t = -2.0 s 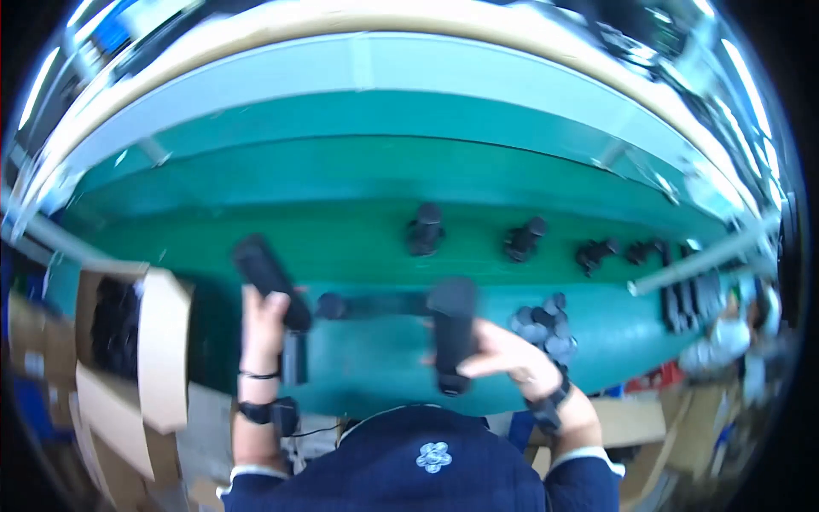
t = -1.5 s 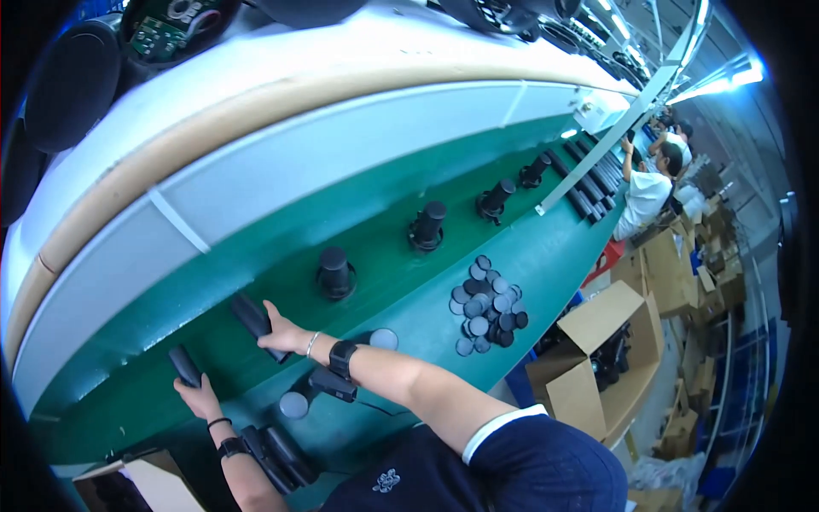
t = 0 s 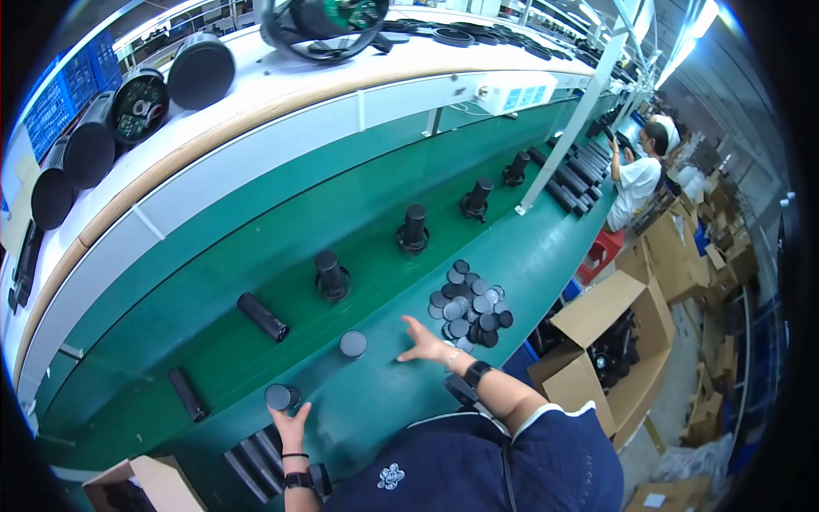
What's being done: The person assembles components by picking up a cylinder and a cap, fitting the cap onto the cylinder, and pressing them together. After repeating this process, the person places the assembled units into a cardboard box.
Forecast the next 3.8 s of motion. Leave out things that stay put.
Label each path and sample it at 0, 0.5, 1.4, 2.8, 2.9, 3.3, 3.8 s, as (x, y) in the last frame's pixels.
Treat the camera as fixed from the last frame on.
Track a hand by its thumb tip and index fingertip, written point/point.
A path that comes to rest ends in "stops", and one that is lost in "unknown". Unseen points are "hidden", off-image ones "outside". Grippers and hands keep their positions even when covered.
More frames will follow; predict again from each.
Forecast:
black cylinder tube: (262, 316) (262, 316) (262, 316) (262, 316) (262, 316) (220, 355) (205, 376)
black cylinder tube: (284, 399) (228, 441) (163, 425) (159, 417) stops
black cylinder tube: (351, 346) (358, 344) (325, 350) (273, 320) (272, 325) (276, 318) (276, 318)
left hand: (309, 408)/(277, 392) (237, 450)/(211, 432) (187, 429)/(163, 430) (201, 390)/(178, 384) (198, 398)/(176, 391) (215, 439)/(200, 436) (246, 473)/(224, 469)
right hand: (398, 361)/(401, 318) (369, 365)/(355, 326) (336, 366)/(329, 343) (279, 345)/(271, 314) (275, 349)/(268, 319) (248, 368)/(226, 351) (230, 390)/(212, 371)

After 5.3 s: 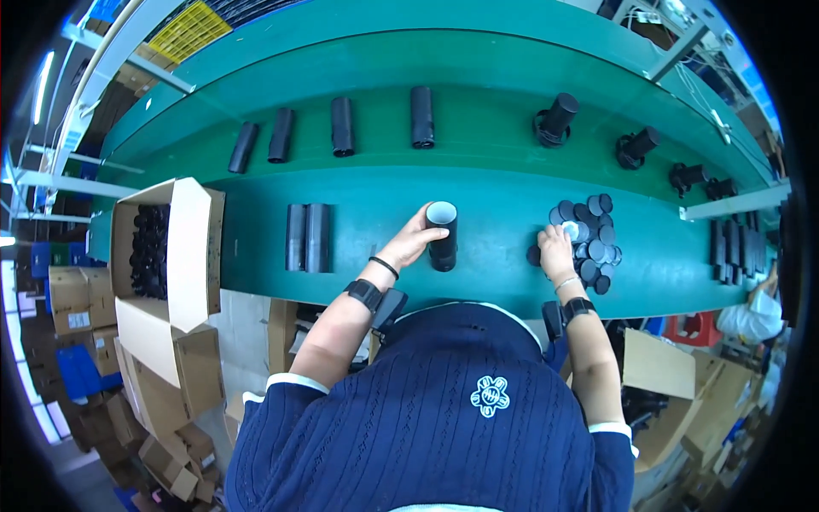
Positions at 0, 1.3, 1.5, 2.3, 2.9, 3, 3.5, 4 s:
black cylinder tube: (442, 236) (417, 239) (410, 234) (433, 252) stops
round black cap: hidden hidden hidden (461, 217) (456, 225) (448, 231) (433, 238) (431, 238)
left hand: (451, 235)/(445, 206) (430, 247)/(418, 235) (422, 232)/(404, 202) (446, 269)/(455, 226) (438, 259)/(438, 223) stops
right hand: (544, 244)/(543, 241) (493, 213)/(488, 204) (540, 236)/(539, 232) (473, 220)/(474, 214) (458, 242)/(456, 207) (449, 251)/(443, 214) (434, 260)/(430, 223) (434, 262)/(428, 226)

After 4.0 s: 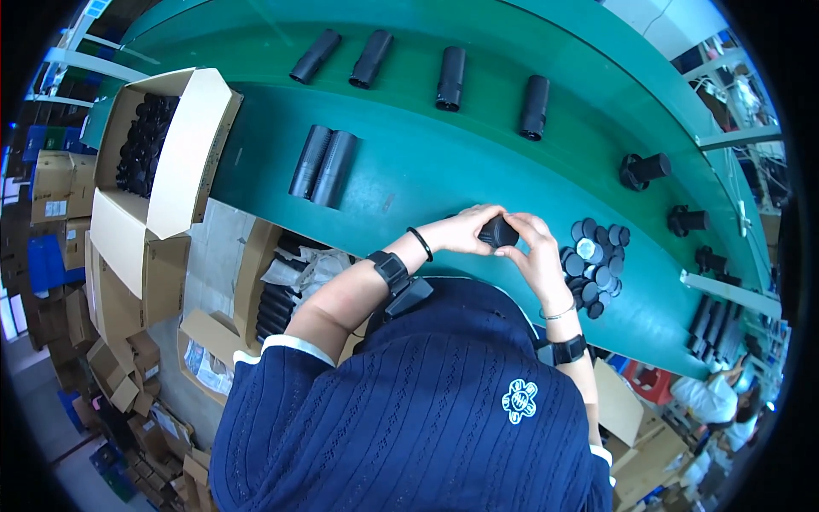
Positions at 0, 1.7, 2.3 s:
black cylinder tube: (491, 233) (467, 215) (530, 167)
round black cap: (507, 230) (470, 207) (530, 160)
left hand: (495, 255)/(508, 219) (482, 221)/(491, 185) (336, 151)/(325, 133)
right hand: (500, 254)/(509, 217) (479, 233)/(487, 201) (511, 180)/(542, 160)

